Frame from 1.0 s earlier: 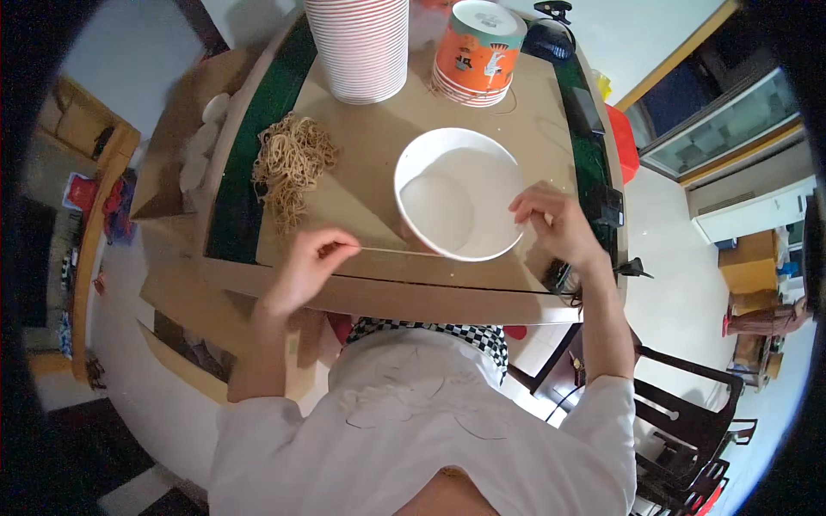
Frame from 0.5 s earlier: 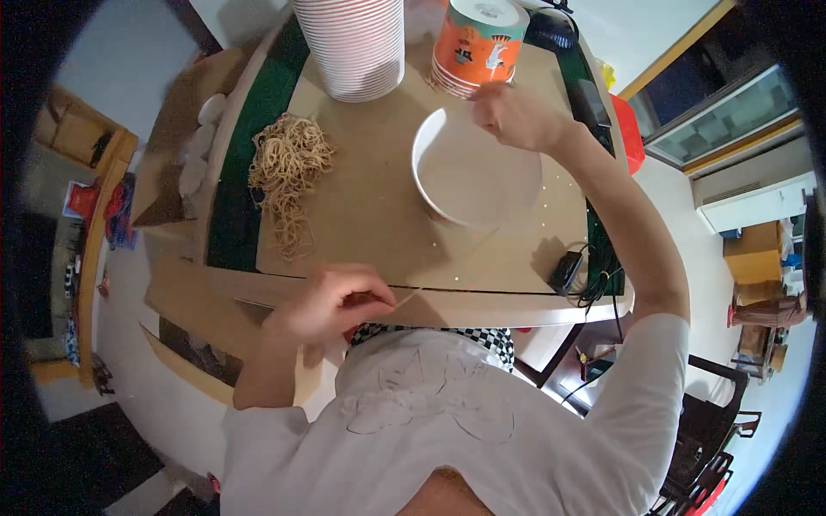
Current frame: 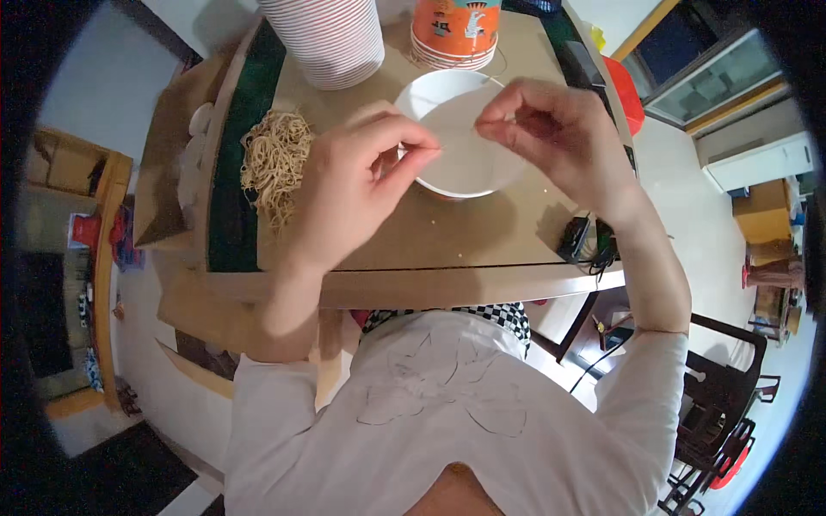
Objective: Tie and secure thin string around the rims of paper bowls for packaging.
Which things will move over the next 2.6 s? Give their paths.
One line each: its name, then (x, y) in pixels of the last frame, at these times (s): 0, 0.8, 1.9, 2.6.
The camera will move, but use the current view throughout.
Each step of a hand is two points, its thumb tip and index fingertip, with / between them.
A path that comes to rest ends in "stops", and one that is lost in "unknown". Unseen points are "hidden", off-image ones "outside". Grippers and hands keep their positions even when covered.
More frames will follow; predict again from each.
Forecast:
thin beige string: (462, 137) (471, 92) (452, 228) (470, 263)
left hand: (427, 153)/(425, 148) (416, 143)/(416, 144) (430, 236)/(436, 230) (451, 334)/(495, 298)
right hand: (486, 131)/(488, 127) (483, 23)/(469, 8) (459, 269)/(463, 257) (466, 358)/(467, 348)

